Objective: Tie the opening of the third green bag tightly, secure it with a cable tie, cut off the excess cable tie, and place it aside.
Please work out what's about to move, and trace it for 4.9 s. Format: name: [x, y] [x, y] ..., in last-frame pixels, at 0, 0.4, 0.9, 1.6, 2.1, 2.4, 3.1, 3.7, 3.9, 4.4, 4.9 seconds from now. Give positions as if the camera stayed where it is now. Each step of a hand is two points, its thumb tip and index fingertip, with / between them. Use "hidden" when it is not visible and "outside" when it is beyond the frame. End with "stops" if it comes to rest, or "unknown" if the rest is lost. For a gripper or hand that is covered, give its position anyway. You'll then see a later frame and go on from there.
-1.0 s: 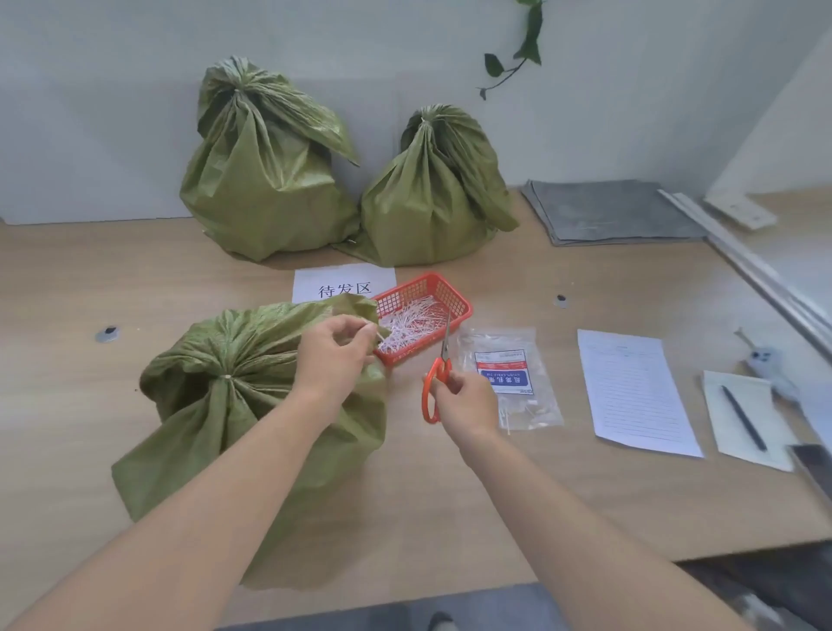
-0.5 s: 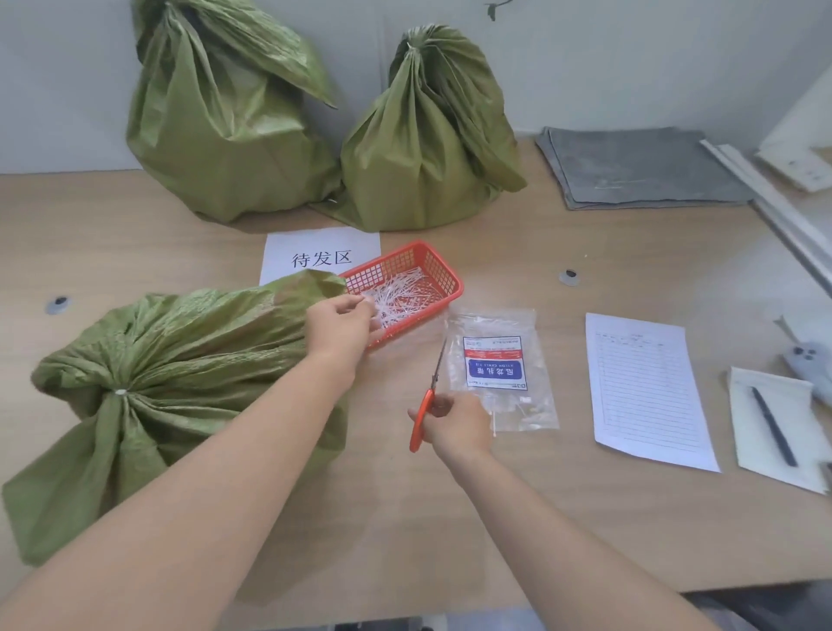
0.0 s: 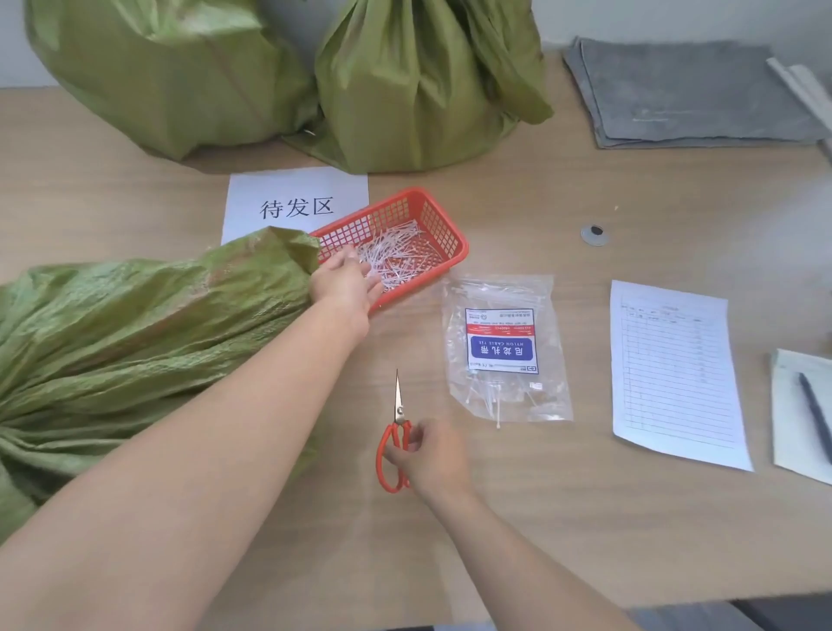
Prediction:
green woven bag: [123, 371] [123, 371] [123, 371] [123, 371] [123, 371] [123, 371] [110, 471] outside outside outside outside
red-handled scissors: [397, 436] [406, 447] [409, 450] [408, 459] [408, 459] hidden hidden hidden hidden hidden hidden
left hand: [358, 259]/[356, 252] [345, 267]/[346, 266] [343, 283]/[342, 284] [326, 314]/[360, 314] outside/[87, 310] outside outside outside outside outside outside
right hand: [388, 452]/[407, 453] [401, 456]/[415, 460] [408, 461]/[420, 466] [412, 390]/[396, 394] [206, 376]/[181, 393] [56, 383]/[28, 424] outside/[21, 445] outside outside outside outside

